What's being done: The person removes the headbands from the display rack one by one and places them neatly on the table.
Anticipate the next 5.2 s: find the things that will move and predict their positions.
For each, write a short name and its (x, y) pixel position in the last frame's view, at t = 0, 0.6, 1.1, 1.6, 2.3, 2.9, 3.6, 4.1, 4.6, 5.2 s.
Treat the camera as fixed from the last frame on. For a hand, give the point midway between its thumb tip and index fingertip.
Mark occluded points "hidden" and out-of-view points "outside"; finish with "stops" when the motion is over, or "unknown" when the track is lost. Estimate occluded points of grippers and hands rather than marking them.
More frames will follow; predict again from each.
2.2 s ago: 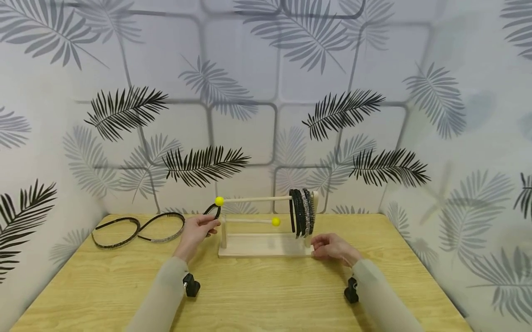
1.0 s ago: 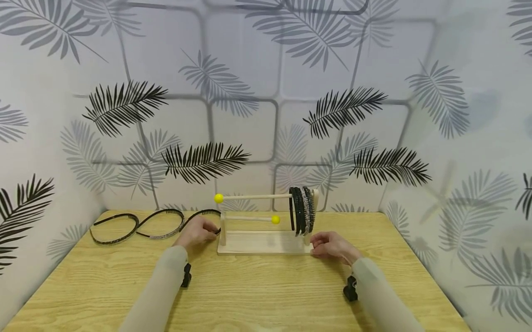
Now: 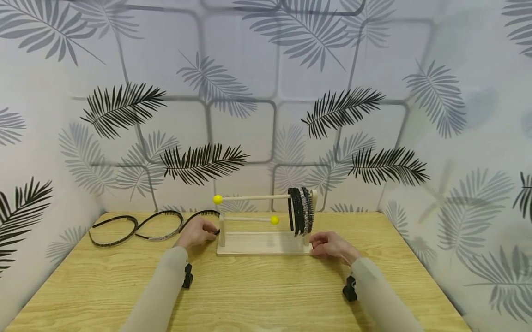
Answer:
black toothed headband: (291, 208) (291, 208) (291, 208) (291, 208) (291, 208) (291, 208) (291, 208) (292, 208) (284, 210) (271, 209)
left hand: (222, 229) (222, 228) (218, 220) (214, 213) (238, 214) (272, 216) (293, 213) (297, 209) (289, 208) (275, 206)

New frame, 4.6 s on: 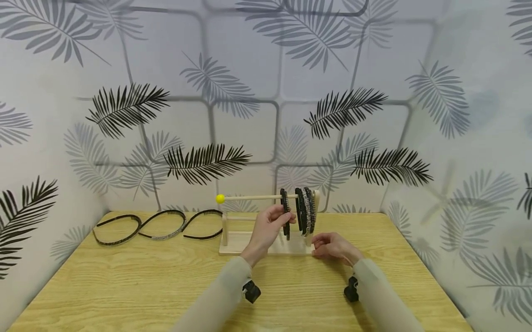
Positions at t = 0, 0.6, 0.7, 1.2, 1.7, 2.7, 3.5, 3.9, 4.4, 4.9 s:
black toothed headband: (286, 210) (273, 209) (268, 208) (255, 206) (243, 207) (223, 200) (202, 207) (190, 210) (178, 220) (166, 227)
left hand: (291, 208) (277, 206) (273, 206) (260, 204) (248, 206) (224, 200) (214, 208) (207, 213) (197, 221) (186, 230)

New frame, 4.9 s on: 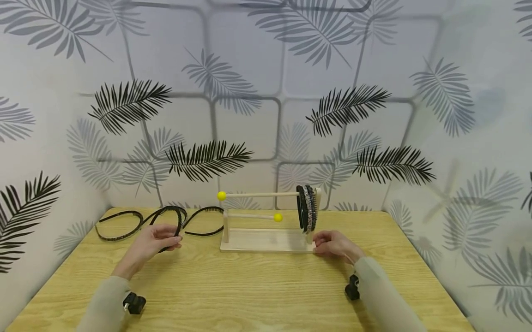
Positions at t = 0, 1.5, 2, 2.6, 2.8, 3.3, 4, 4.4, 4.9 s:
black toothed headband: (168, 223) (121, 254) (107, 256) (109, 254) (107, 255) (106, 255) (100, 258) stops
left hand: (187, 226) (141, 259) (127, 263) (128, 261) (126, 263) (129, 258) (146, 238) (169, 231) (205, 224)

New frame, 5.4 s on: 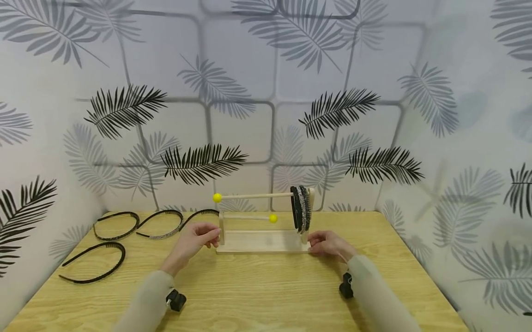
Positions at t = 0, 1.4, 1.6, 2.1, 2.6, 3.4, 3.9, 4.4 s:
black toothed headband: (295, 207) (295, 207) (295, 207) (295, 207) (295, 207) (285, 208) (267, 207) (256, 207)
left hand: (226, 226) (268, 214) (274, 215) (288, 213) (298, 207) (292, 204) (274, 202) (263, 202)

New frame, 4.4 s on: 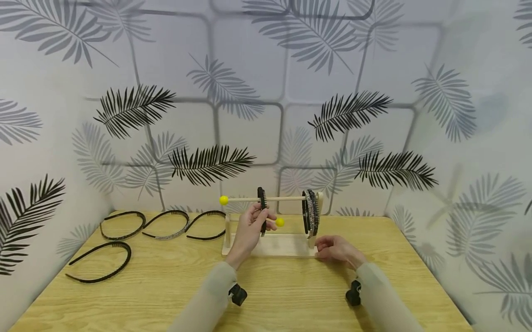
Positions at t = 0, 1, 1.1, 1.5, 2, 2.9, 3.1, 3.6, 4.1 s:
black toothed headband: (263, 209) (246, 208) (244, 208) (237, 207) (233, 207) (223, 204) (219, 204) (208, 210) (201, 213)
left hand: (270, 205) (250, 204) (248, 204) (239, 203) (230, 204) (225, 203) (223, 204) (220, 208) (215, 217)

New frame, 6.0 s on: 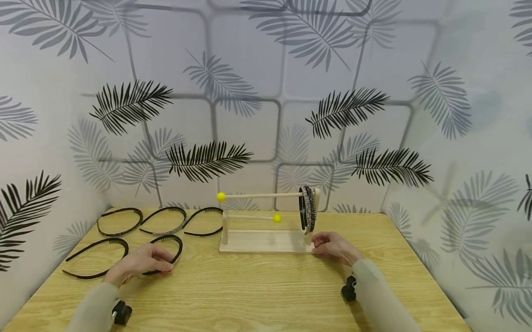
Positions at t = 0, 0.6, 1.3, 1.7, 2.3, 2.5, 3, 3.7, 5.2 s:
left hand: (184, 255) (181, 256) (177, 256) (178, 255) (187, 235) (194, 229) (215, 222) (237, 218) (278, 217)

